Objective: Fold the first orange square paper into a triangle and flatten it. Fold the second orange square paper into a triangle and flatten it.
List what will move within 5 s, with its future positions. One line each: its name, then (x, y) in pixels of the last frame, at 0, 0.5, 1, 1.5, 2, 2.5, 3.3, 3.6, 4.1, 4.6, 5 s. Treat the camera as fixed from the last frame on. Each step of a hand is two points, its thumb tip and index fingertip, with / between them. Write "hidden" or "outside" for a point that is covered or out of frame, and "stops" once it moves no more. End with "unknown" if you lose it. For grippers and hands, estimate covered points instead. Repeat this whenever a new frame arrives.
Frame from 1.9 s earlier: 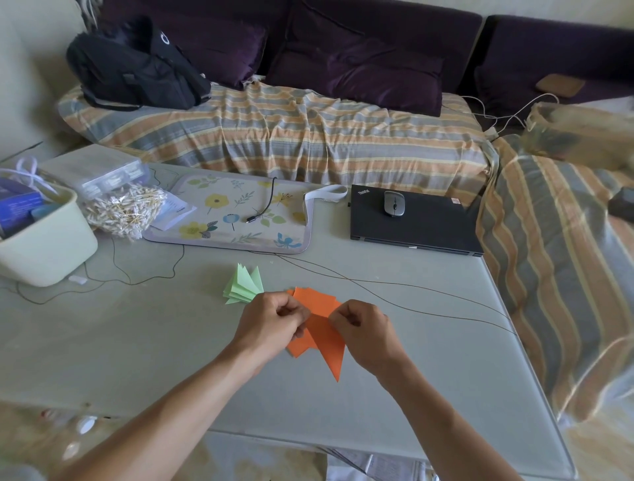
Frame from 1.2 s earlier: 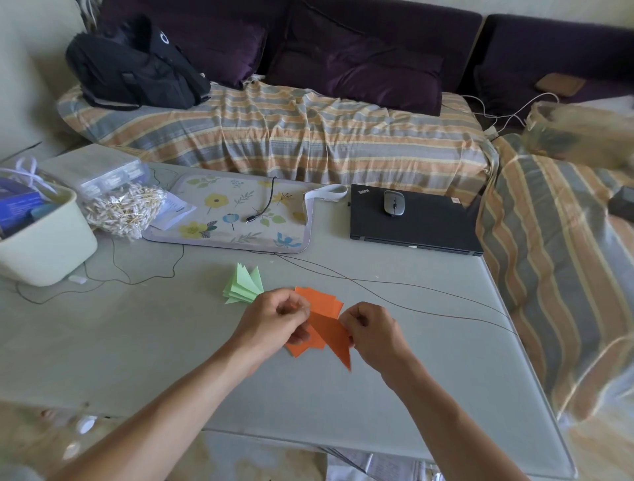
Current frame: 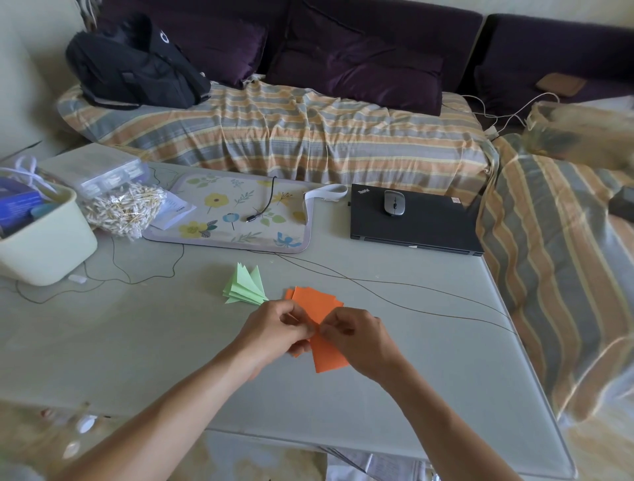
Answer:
orange square paper: (326, 353) (331, 357) (327, 346) (318, 340) (309, 331) (298, 332) (261, 285) (238, 284) (224, 291) stops
orange square paper: (316, 303) (316, 303) (316, 303) (316, 303) (316, 303) (316, 303) (316, 303) (316, 303) (316, 303) (300, 312) (296, 319)
left hand: (310, 330)/(307, 329) (307, 323)/(310, 331) (312, 313)/(310, 319) (308, 314)/(306, 317) (295, 309)/(292, 310) (287, 309)/(282, 308) (251, 308)/(243, 298) (250, 304)/(235, 300) (253, 312)/(234, 312) (267, 323)/(255, 323) (283, 336)/(282, 346)
right hand: (325, 327)/(324, 335) (326, 326)/(325, 333) (332, 321)/(330, 328) (333, 319)/(335, 330) (344, 326)/(341, 336) (336, 334)/(329, 339) (290, 311)/(284, 319) (261, 303)/(258, 310) (263, 305)/(262, 314) (290, 336)/(310, 304) (297, 339)/(308, 311)

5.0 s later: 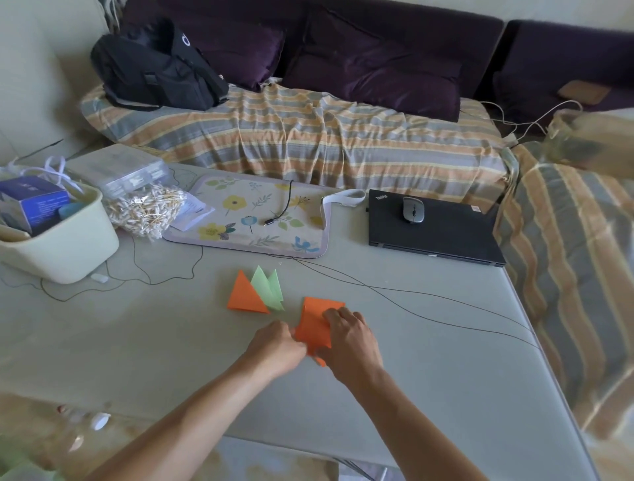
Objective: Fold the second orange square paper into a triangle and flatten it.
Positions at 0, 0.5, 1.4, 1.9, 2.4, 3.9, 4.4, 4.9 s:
orange square paper: (316, 326) (326, 338) (321, 340) (310, 321) (336, 322) (344, 321) (337, 330) (331, 359)
left hand: (303, 344)/(301, 353) (310, 332)/(308, 334) (310, 322)/(290, 331) (295, 317)/(289, 308) (322, 328)/(325, 329) (320, 315)/(322, 311) (328, 283)/(317, 324) (335, 328)/(329, 337)
right hand: (315, 347)/(326, 318) (313, 350)/(320, 323) (336, 341)/(334, 313) (336, 353)/(328, 346) (356, 306)/(357, 307) (365, 317)/(376, 338) (339, 326)/(330, 305) (358, 341)/(324, 320)

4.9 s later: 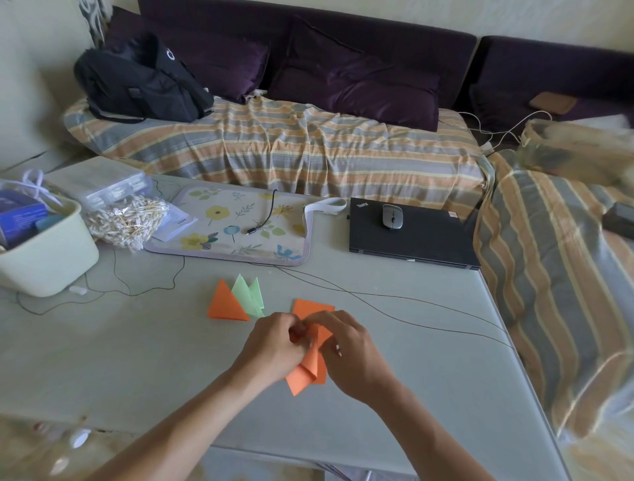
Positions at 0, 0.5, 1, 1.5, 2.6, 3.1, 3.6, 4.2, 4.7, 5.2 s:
orange square paper: (306, 363) (309, 348) (310, 354) (309, 355) (314, 361) (315, 359) (323, 348) (327, 357) (327, 353) (321, 349)
left hand: (313, 333)/(307, 343) (303, 327)/(319, 318) (316, 331)/(327, 331) (313, 330)/(324, 325) (319, 317)/(320, 318) (317, 316)/(319, 319) (315, 325)/(328, 315) (317, 339)/(328, 326) (315, 337)/(325, 329) (310, 333)/(316, 326)
right hand: (334, 345)/(302, 325) (325, 335)/(327, 340) (326, 332)/(327, 337) (326, 328)/(332, 321) (314, 340)/(323, 351) (318, 340)/(325, 351) (324, 326)/(325, 340) (340, 310)/(338, 318) (336, 311)/(334, 322) (325, 320)/(326, 330)

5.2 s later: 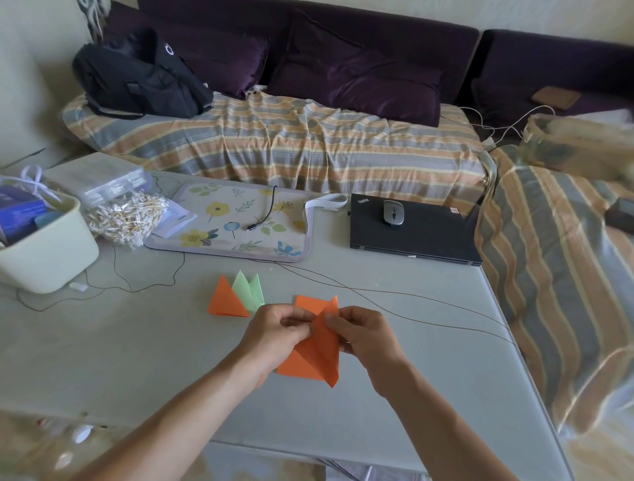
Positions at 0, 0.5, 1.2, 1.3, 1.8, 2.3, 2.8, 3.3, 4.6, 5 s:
orange square paper: (322, 345) (319, 342) (314, 326) (312, 324) (305, 319) (296, 335) (317, 329) (317, 336) stops
left hand: (311, 329)/(317, 322) (310, 324)/(314, 317) (304, 312)/(304, 305) (301, 310)/(302, 303) (294, 309)/(297, 301) (292, 292)/(292, 299) (289, 307)/(289, 312) (283, 317)/(288, 320) (292, 309)/(294, 312) (299, 311)/(300, 310)
right hand: (326, 316)/(327, 327) (323, 322)/(324, 331) (317, 327)/(321, 339) (316, 327)/(319, 337) (321, 329)/(320, 338) (312, 341)/(315, 346) (334, 317)/(335, 325) (333, 320)/(335, 329) (319, 333)/(324, 333) (323, 328)/(325, 327)

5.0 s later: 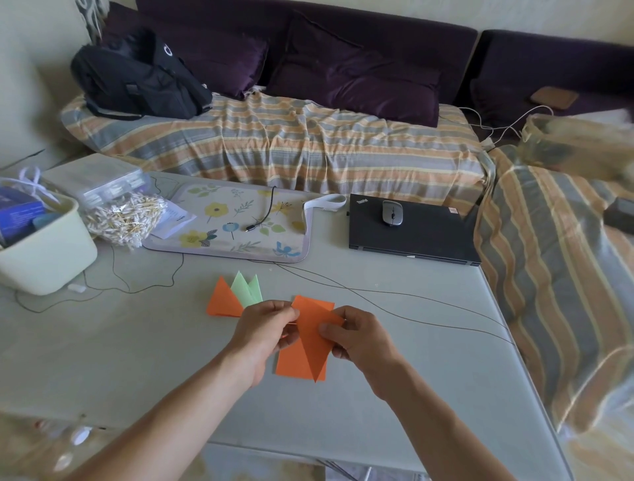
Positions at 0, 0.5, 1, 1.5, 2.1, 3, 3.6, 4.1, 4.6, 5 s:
orange square paper: (315, 337) (317, 329) (324, 335) (324, 341) (329, 363) (326, 361) (326, 359) (314, 344) (315, 341) (310, 344)
left hand: (298, 312)/(298, 311) (289, 307)/(295, 305) (302, 304)/(303, 314) (306, 315)/(307, 317) (310, 322)/(315, 326) (310, 318)/(312, 322) (314, 321)/(314, 322) (300, 305)/(304, 309) (305, 324)/(299, 310) (308, 331)/(325, 316)
right hand: (322, 329)/(324, 328) (330, 322)/(314, 311) (337, 325)/(317, 318) (331, 316)/(323, 319) (319, 324)/(319, 336) (317, 325)/(317, 333) (318, 325)/(320, 331) (321, 324)/(320, 333) (327, 320)/(325, 329) (324, 313)/(319, 326)

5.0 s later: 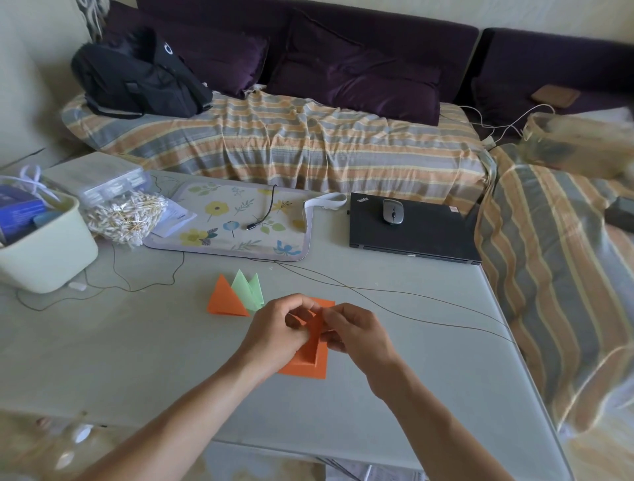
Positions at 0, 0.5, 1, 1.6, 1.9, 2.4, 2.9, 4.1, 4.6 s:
orange square paper: (310, 342) (314, 341) (314, 347) (310, 367) (317, 369) (326, 370) (325, 362) (326, 358) (325, 371)
left hand: (308, 329)/(325, 314) (315, 331)/(320, 320) (315, 331)/(309, 321) (310, 327)/(310, 334) (307, 333)/(310, 334) (304, 328)/(313, 332) (314, 325)/(311, 326) (301, 325)/(302, 335) (301, 333)/(303, 344)
right hand: (325, 311)/(319, 324) (332, 307)/(318, 325) (324, 327)/(317, 329) (328, 329)/(308, 322) (327, 331)/(321, 331) (315, 335)/(311, 335) (321, 327)/(319, 333) (323, 332)/(321, 340) (314, 337)/(315, 344)

